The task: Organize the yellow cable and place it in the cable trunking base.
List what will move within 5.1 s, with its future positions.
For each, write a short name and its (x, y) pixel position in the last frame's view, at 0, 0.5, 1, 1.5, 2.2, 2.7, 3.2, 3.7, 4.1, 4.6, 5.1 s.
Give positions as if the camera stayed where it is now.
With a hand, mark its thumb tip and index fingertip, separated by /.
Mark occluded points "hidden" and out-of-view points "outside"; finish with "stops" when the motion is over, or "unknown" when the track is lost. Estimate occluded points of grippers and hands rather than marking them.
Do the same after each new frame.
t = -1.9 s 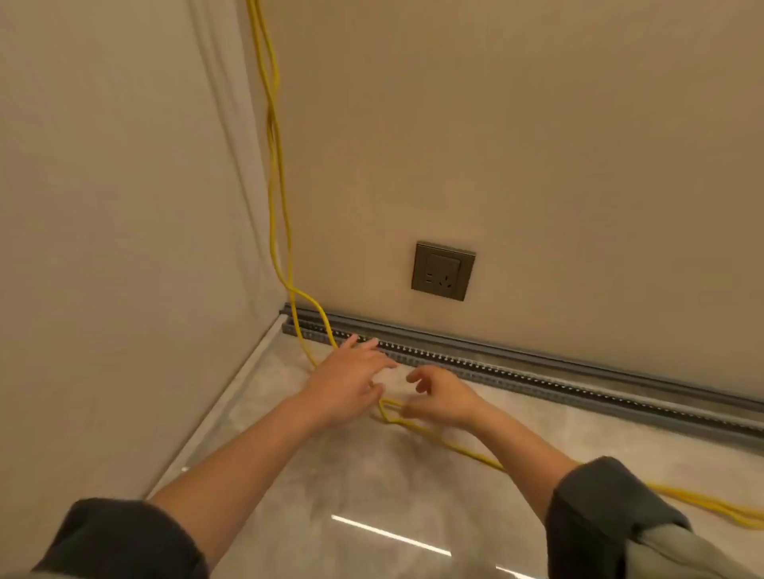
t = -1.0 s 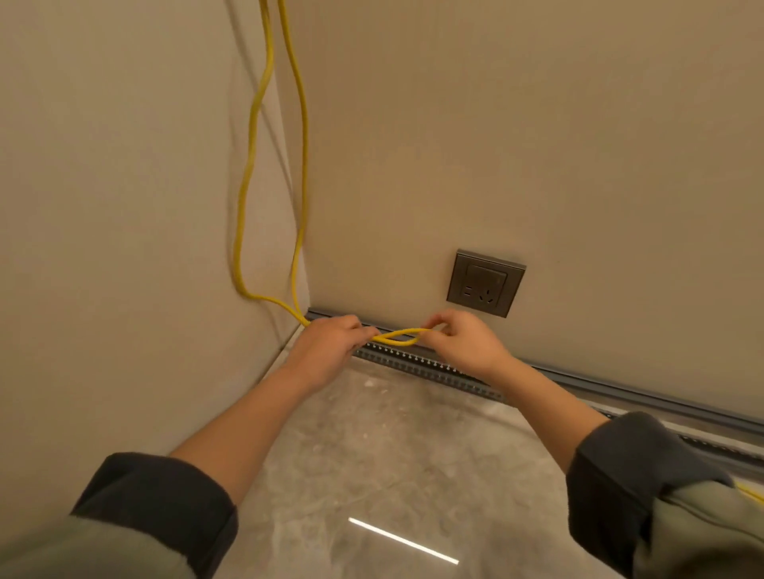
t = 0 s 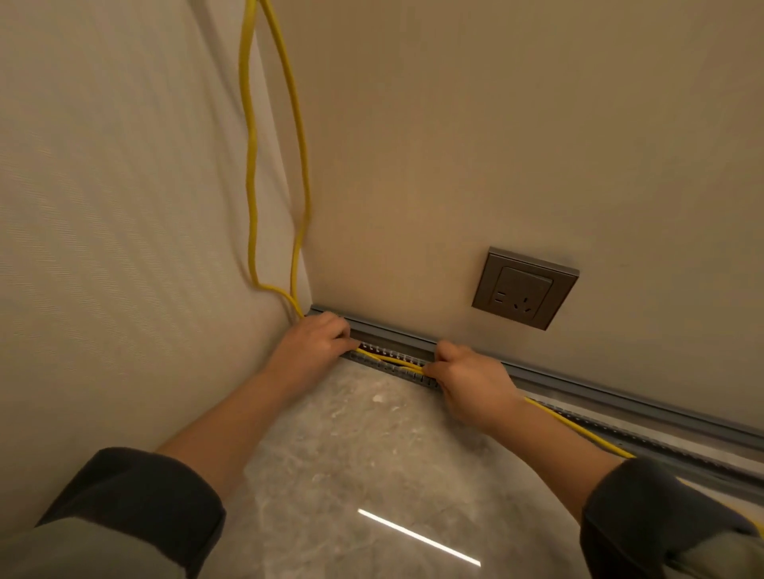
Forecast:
yellow cable: (400, 363) (407, 367) (465, 387) (505, 403) (566, 417) (578, 423) (594, 431) (665, 448) (660, 452) (593, 435) (725, 477)
left hand: (345, 350)/(351, 340) (352, 354)/(340, 349) (377, 343)/(352, 337) (485, 425)/(471, 414) (476, 399)/(486, 397) (477, 396)/(482, 395) (579, 432)/(563, 422) (581, 419)/(562, 412) (573, 420)/(564, 417) (682, 473)/(673, 454) (666, 456)/(668, 446)
right hand: (436, 377)/(424, 368) (446, 388)/(430, 373) (510, 426)/(501, 414) (519, 420)/(499, 407) (622, 436)/(609, 421) (609, 423)/(593, 418) (604, 426)/(582, 412) (713, 460)/(716, 453) (710, 451)/(701, 458) (694, 460)/(688, 450) (737, 464)/(754, 473)

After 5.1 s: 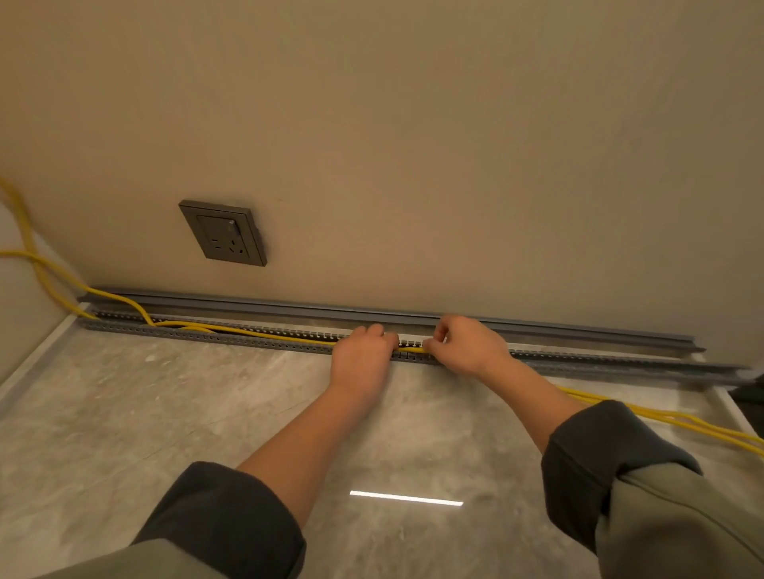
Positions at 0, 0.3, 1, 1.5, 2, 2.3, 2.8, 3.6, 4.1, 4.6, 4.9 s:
yellow cable: (412, 350) (422, 348) (443, 348) (458, 350) (482, 348) (496, 357) (514, 365) (579, 365) (618, 366) (644, 367) (654, 363)
left hand: (382, 346)/(390, 340) (383, 345)/(392, 336) (435, 359)/(434, 347) (441, 350)/(443, 349) (445, 348)/(451, 342) (489, 369)/(488, 349) (502, 365)/(500, 360) (576, 374)/(570, 364) (567, 367)/(570, 365) (577, 368)/(568, 366) (579, 369)/(571, 370)
right hand: (425, 340)/(437, 343) (447, 341)/(463, 353) (448, 339)/(461, 343) (470, 340)/(471, 338) (509, 333)/(507, 337) (510, 345)/(501, 346) (525, 358)/(541, 357) (591, 357)/(580, 361) (674, 368)/(655, 358) (717, 374)/(715, 353) (744, 367)/(727, 361)

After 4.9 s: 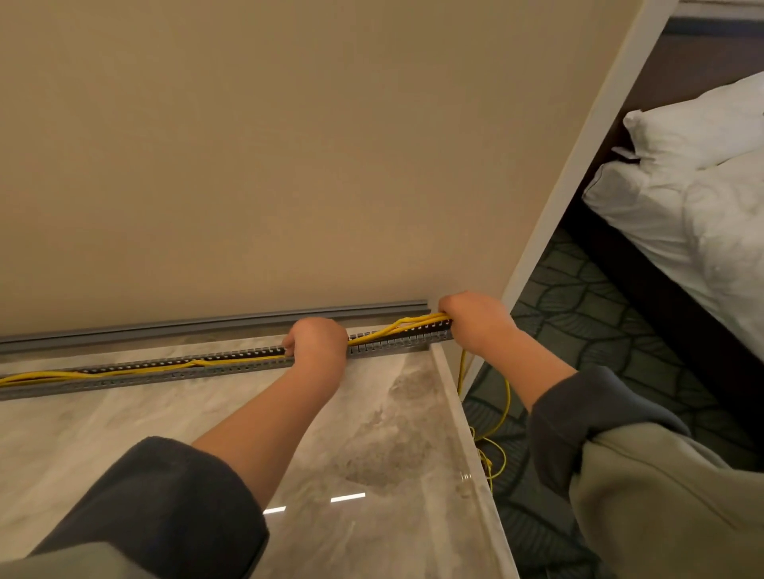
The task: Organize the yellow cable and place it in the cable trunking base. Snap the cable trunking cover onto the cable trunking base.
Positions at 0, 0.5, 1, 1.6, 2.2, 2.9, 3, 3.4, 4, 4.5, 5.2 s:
yellow cable: (382, 332) (380, 333) (377, 334) (374, 336) (367, 338) (353, 345) (353, 348) (196, 383) stops
slotted grey trunking base: (125, 375) (125, 375) (125, 375) (125, 375) (125, 375) (113, 381) (111, 385) (99, 401) (108, 405) stops
smooth grey trunking cover: (129, 332) (129, 332) (129, 332) (129, 332) (129, 332) (129, 332) (129, 332) (129, 332) (101, 335) (110, 339) (109, 376)
left hand: (309, 352)/(313, 353) (307, 356)/(313, 355) (305, 356)/(313, 356) (310, 353)/(316, 354) (308, 353)/(315, 352) (299, 371)/(306, 349) (302, 377)/(312, 351) (325, 364)/(317, 365) (334, 338)/(332, 338) (320, 338)/(322, 307) (369, 352)/(371, 326)
right hand: (455, 320)/(445, 317) (454, 323)/(444, 323) (438, 325)/(428, 321) (447, 325)/(437, 326) (449, 325)/(439, 320) (421, 342)/(404, 331) (418, 344)/(404, 337) (411, 355)/(400, 351) (388, 315)/(372, 299) (380, 311)/(380, 308) (444, 308)/(452, 330)

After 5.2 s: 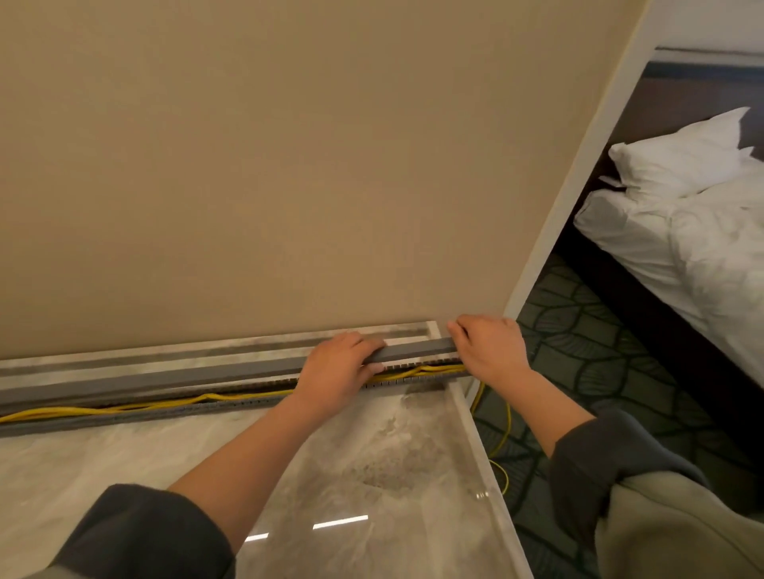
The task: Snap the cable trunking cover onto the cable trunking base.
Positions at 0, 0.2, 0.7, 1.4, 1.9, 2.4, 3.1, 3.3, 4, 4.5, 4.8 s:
slotted grey trunking base: (137, 413) (137, 413) (143, 415) (197, 409) (202, 409) (204, 408) (211, 407) (216, 408) (177, 413) (158, 417) (156, 417)
smooth grey trunking cover: (137, 384) (142, 386) (145, 394) (201, 384) (207, 384) (209, 384) (218, 380) (223, 382) (180, 391) (160, 396) (158, 395)
left hand: (383, 362)/(383, 338) (366, 366)/(368, 346) (343, 375)/(348, 364) (447, 372)/(442, 356) (445, 367)/(443, 351) (454, 365)/(444, 351) (445, 376)/(447, 357) (447, 375)/(446, 355) (446, 375)/(446, 348) (429, 369)/(441, 348) (428, 369)/(438, 347)
right hand: (451, 321)/(459, 342) (458, 336)/(453, 349) (453, 377)/(445, 357) (459, 375)/(452, 358) (471, 377)/(459, 340) (474, 372)/(454, 352) (478, 369)/(457, 354) (482, 381)/(461, 350) (464, 375)/(464, 362) (460, 369)/(463, 364) (440, 369)/(442, 355)

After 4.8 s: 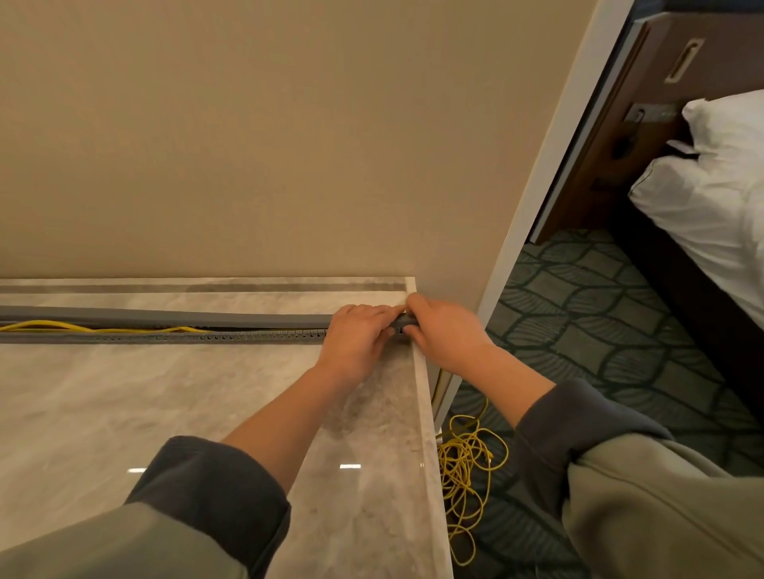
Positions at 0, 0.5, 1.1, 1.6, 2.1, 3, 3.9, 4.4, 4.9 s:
slotted grey trunking base: (125, 338) (137, 336) (143, 334) (130, 338) (133, 334) (140, 331) (127, 332) (102, 354) (96, 348)
smooth grey trunking cover: (125, 318) (137, 316) (144, 318) (129, 318) (132, 317) (140, 312) (126, 315) (102, 334) (96, 330)
left hand: (390, 322)/(405, 302) (386, 335)/(395, 310) (393, 338)/(394, 307) (397, 324)/(409, 307) (393, 322)/(403, 315) (408, 333)/(400, 318) (409, 331)/(403, 312) (353, 357)/(328, 368) (370, 354)/(359, 344)
right hand: (403, 323)/(409, 310) (407, 331)/(407, 312) (408, 332)/(406, 307) (413, 332)/(401, 311) (410, 332)/(409, 322) (414, 327)/(410, 318) (409, 342)/(407, 328) (404, 373)/(406, 357) (407, 367)/(404, 353)

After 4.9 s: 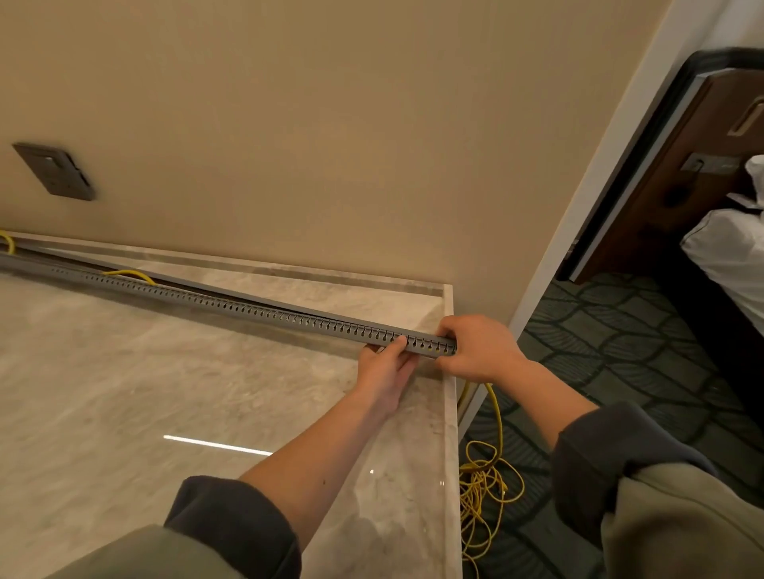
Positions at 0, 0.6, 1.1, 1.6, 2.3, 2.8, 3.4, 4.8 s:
left hand: (406, 342)/(396, 334) (410, 344)/(402, 339) (410, 340)/(402, 339) (420, 344)/(409, 340) (419, 341)/(408, 339) (388, 337)/(393, 340) (389, 332)/(390, 336) (399, 335)/(394, 338)
right hand: (438, 358)/(437, 345) (420, 357)/(433, 345) (411, 348)/(411, 337) (419, 349)/(416, 345) (422, 344)/(419, 341) (417, 351)/(417, 342) (418, 349)/(420, 342) (427, 358)/(425, 335)

